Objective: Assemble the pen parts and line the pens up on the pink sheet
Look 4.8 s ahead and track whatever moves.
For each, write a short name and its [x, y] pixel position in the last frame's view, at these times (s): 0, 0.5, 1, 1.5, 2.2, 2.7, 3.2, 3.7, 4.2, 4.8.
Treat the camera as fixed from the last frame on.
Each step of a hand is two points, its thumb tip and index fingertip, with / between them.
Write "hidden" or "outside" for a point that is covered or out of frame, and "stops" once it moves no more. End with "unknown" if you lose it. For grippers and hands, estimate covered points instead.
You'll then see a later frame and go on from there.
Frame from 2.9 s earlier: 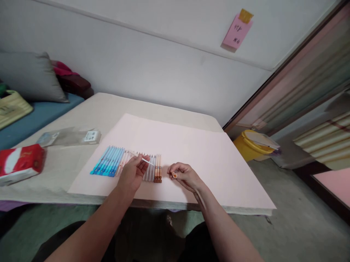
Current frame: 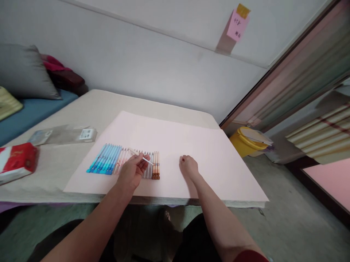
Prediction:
cream pen barrel with refill: [142, 157] [143, 158] [147, 162] [147, 159] [149, 161] [151, 161] [153, 161] [154, 161] [153, 163] [152, 162]
left hand: [143, 155]/[142, 155] [145, 157]/[144, 156] [151, 160]/[150, 159] [147, 154]/[148, 156] [154, 160]/[153, 164] [153, 158]/[155, 159] [155, 159]/[155, 156] [152, 158]/[154, 152] [149, 155]/[151, 157] [147, 154]/[148, 159]
right hand: [183, 158]/[182, 161] [180, 159]/[178, 161] [157, 170]/[156, 171] [160, 169]/[158, 171] [160, 170]/[158, 174] [160, 168]/[159, 172] [161, 167]/[161, 170] [161, 167]/[158, 168] [159, 169]/[161, 177] [160, 170]/[159, 175]

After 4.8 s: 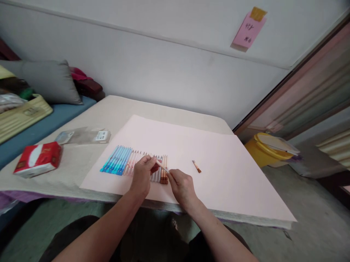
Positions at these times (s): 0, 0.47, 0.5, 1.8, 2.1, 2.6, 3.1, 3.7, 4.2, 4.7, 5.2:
left hand: [156, 157]/[157, 161] [153, 156]/[153, 160] [153, 156]/[152, 160] [149, 159]/[151, 157] [150, 159]/[151, 158] [150, 156]/[151, 158] [158, 158]/[156, 162] [161, 159]/[160, 162] [161, 160]/[160, 166] [163, 165]/[159, 166] [158, 161]/[156, 163]
right hand: [169, 173]/[167, 179] [168, 173]/[167, 180] [168, 173]/[167, 180] [176, 174]/[174, 176] [176, 174]/[174, 178] [175, 175]/[173, 179] [170, 173]/[167, 174] [168, 171]/[168, 171] [166, 172]/[170, 171] [166, 174]/[168, 173] [197, 161]/[196, 162]

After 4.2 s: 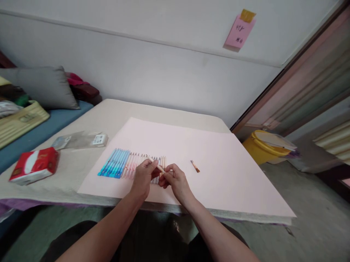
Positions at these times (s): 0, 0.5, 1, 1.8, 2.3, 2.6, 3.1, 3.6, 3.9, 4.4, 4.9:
cream pen barrel with refill: [157, 166] [157, 167] [154, 164] [153, 165] stops
orange-brown pen cap: [196, 167] [196, 167] hidden hidden [192, 179] [192, 180] [189, 180] [191, 181] [188, 174] stops
left hand: [158, 161]/[157, 168] [161, 166]/[157, 168] [156, 163]/[153, 165] [156, 162]/[153, 165] [155, 162]/[153, 164] stops
right hand: [164, 173]/[167, 172] [164, 175]/[166, 174] [195, 161]/[195, 162] [192, 168]/[188, 168] [189, 175]/[186, 173] [190, 175]/[187, 172] [189, 176]/[186, 174] [188, 173]/[187, 173] [186, 171]/[185, 169] [187, 172]/[186, 171] [186, 174]/[186, 174]

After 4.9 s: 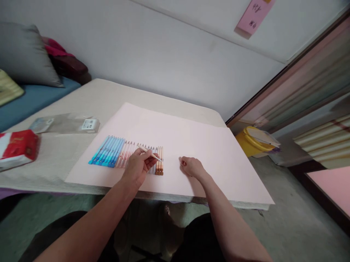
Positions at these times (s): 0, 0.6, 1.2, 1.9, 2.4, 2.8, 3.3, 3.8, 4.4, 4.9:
orange-brown pen cap: [184, 165] [185, 168] [185, 167] [185, 171] [179, 165] [180, 158] [169, 164] stops
left hand: [152, 150]/[149, 153] [152, 150]/[149, 152] [153, 150]/[150, 153] [153, 150]/[150, 152] [153, 150]/[150, 152] [154, 150]/[151, 152] [153, 147]/[150, 148] [156, 149]/[152, 150] [161, 154]/[159, 154] [163, 154]/[163, 152]
right hand: [183, 164]/[183, 165] [185, 165]/[183, 164] [184, 166]/[183, 166] [184, 166]/[181, 165] [179, 159]/[179, 158] [180, 152]/[178, 150] [168, 160]/[167, 161] [165, 161]/[164, 162] [166, 161]/[166, 162] [166, 157]/[162, 161]

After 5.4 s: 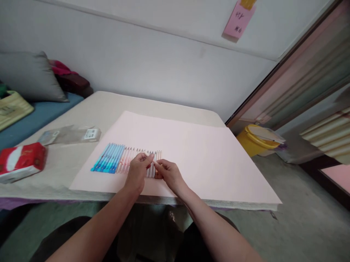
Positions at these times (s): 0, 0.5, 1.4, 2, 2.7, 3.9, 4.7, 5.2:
cream pen barrel with refill: [150, 159] [150, 160] [151, 159] [157, 155] [155, 157] [152, 162] stops
left hand: [154, 155]/[152, 161] [153, 155]/[153, 159] [148, 152]/[148, 152] [153, 155]/[153, 148] [150, 153]/[148, 145] [152, 155]/[146, 145] [154, 156]/[145, 143] [152, 156]/[144, 143]
right hand: [155, 163]/[154, 168] [156, 163]/[154, 169] [156, 164]/[153, 169] [164, 163]/[159, 169] [162, 163]/[158, 170] [158, 163]/[154, 170] stops

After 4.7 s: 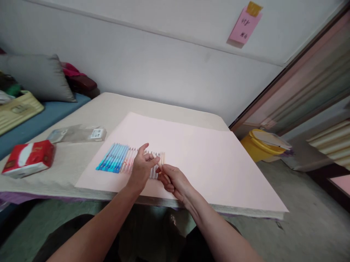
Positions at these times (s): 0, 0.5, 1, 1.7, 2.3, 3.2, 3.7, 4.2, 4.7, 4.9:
cream pen barrel with refill: [159, 163] [157, 161] [158, 163] [159, 165] [158, 160] [158, 160] [154, 159] stops
orange-brown pen cap: [166, 175] [164, 173] [165, 175] [166, 176] [166, 175] [167, 174] [169, 168] [168, 165] [170, 167] [167, 170]
left hand: [159, 157]/[151, 144] [157, 156]/[149, 143] [157, 156]/[150, 144] [159, 157]/[152, 146] [158, 158]/[151, 145] [158, 157]/[152, 145] [153, 156]/[144, 148] [147, 153]/[138, 147] [149, 152]/[140, 145] [154, 154]/[146, 145]
right hand: [164, 163]/[159, 171] [163, 163]/[159, 170] [166, 161]/[157, 171] [164, 165]/[161, 171] [166, 162]/[159, 171] [166, 169]/[164, 169] [168, 165]/[172, 163] [171, 160]/[170, 163] [171, 162]/[170, 165] [165, 170]/[165, 170]

